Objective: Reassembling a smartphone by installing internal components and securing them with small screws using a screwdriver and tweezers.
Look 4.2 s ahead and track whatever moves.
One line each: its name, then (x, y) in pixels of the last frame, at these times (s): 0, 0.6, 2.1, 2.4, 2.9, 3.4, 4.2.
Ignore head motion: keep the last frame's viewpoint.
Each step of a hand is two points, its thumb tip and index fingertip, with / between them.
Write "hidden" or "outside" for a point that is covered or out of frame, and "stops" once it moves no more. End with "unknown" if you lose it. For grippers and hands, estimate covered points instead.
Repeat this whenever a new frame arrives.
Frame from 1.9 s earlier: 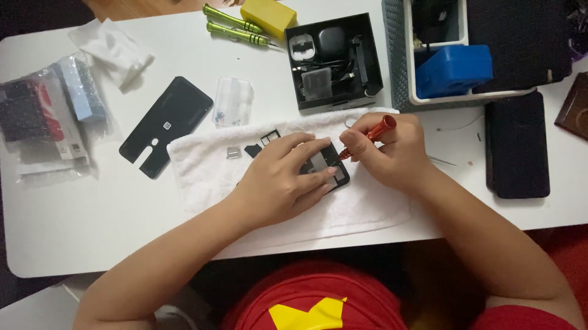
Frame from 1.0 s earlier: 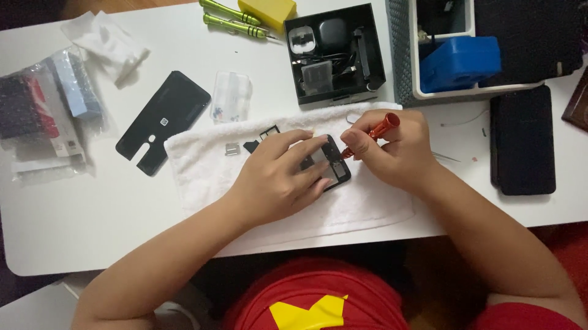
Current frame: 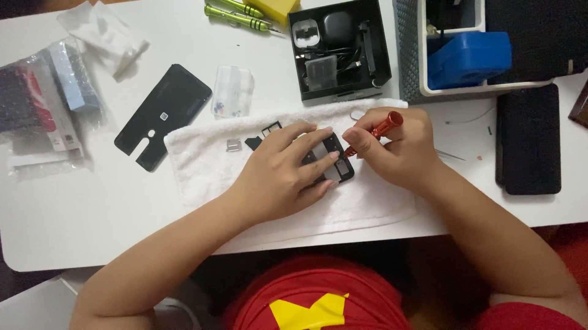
left hand: (330, 179)/(338, 156) (330, 176)/(338, 156) (329, 175)/(337, 156) (326, 174)/(332, 165) (332, 187)/(343, 172) (335, 179)/(330, 162) (338, 184)/(338, 160)
right hand: (347, 126)/(351, 140) (348, 123)/(352, 141) (343, 132)/(349, 145) (348, 132)/(355, 148) (361, 130)/(367, 151) (355, 130)/(364, 153) (355, 131)/(360, 154)

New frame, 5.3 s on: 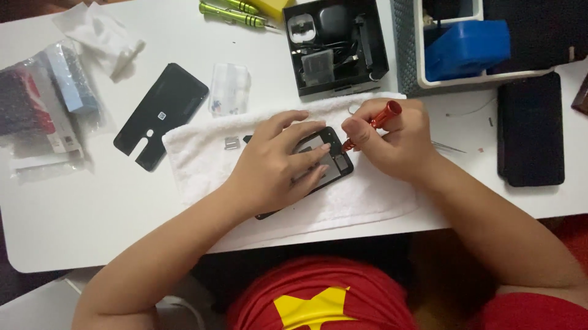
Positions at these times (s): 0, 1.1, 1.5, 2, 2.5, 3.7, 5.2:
red precision screwdriver: (371, 126) (357, 152) hidden hidden hidden (350, 158) (362, 117)
small clear plastic screw box: (230, 90) (230, 90) (230, 90) (230, 90) (230, 90) (230, 90) (265, 105)
left hand: (325, 163)/(327, 150) (345, 163)/(338, 150) (337, 159)/(340, 162) (322, 151)/(342, 164) (324, 157)/(339, 165) (306, 131)/(323, 113) (286, 116)/(264, 77)
right hand: (345, 120)/(347, 133) (312, 153)/(349, 155) (363, 151)/(340, 157) (370, 148)/(364, 154) (368, 150)/(350, 151) (332, 166)/(368, 160) (340, 90)/(359, 129)

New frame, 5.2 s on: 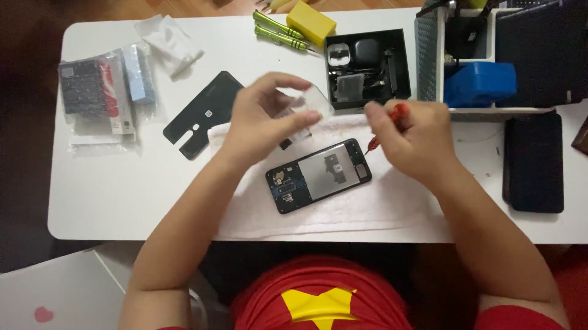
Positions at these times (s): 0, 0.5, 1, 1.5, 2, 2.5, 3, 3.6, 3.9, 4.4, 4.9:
red precision screwdriver: (386, 128) (404, 130) (424, 143) (394, 151) (391, 147) (397, 146) (412, 140) (450, 158) (436, 181) (441, 180) (427, 178)
small clear plastic screw box: (305, 110) (329, 142) (305, 114) (283, 89) (282, 95) stops
left hand: (325, 119)/(310, 87) (353, 161)/(347, 126) (354, 175)/(369, 167) (293, 83)/(288, 74) (318, 162)/(327, 155) (330, 172)/(325, 169) (333, 153)/(334, 151) (372, 163)/(374, 166) (371, 175)/(373, 177) (377, 186)/(372, 185) (359, 157)/(373, 155)
right hand: (371, 104)/(382, 139) (405, 98)/(390, 129) (429, 119)/(408, 141) (394, 137)/(376, 148) (393, 129)/(375, 146) (402, 127)/(379, 148) (427, 117)/(395, 140) (462, 135)/(435, 156) (454, 162)/(421, 179) (468, 163)/(429, 178) (435, 164)/(411, 173)

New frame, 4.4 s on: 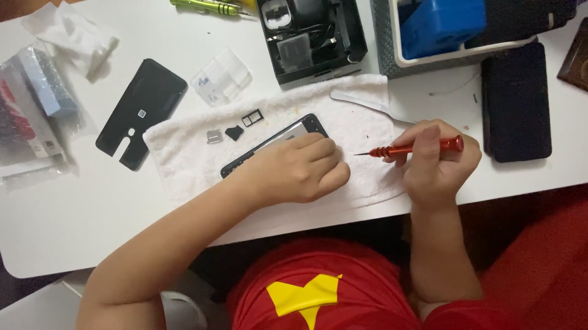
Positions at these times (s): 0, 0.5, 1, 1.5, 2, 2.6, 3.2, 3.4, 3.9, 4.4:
red precision screwdriver: (412, 148) (394, 150) (389, 146) (391, 144) (392, 144) (388, 157) stops
left hand: (343, 166)/(337, 167) (319, 137)/(333, 132) (315, 160)/(324, 153) (323, 158)/(329, 153) (331, 162)/(328, 159) (331, 159)/(331, 156) (329, 158)/(328, 156) (330, 160)/(335, 155) (330, 163)/(339, 154) (324, 164)/(334, 147)
right hand: (438, 125)/(399, 146) (399, 135)/(378, 146) (386, 137)/(376, 138) (393, 131)/(377, 138) (391, 130)/(377, 139) (380, 140)/(372, 158) (376, 140)/(374, 163) (375, 141)/(372, 162) (378, 137)/(372, 157) (384, 134)/(376, 154)

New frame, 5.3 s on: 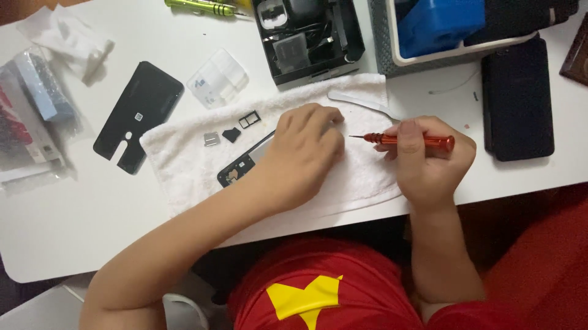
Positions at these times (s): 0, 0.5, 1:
left hand: (328, 148)/(330, 141) (326, 132)/(321, 137) (320, 136)/(322, 144)
right hand: (406, 119)/(389, 132) (394, 127)/(383, 139) (392, 129)/(382, 142)

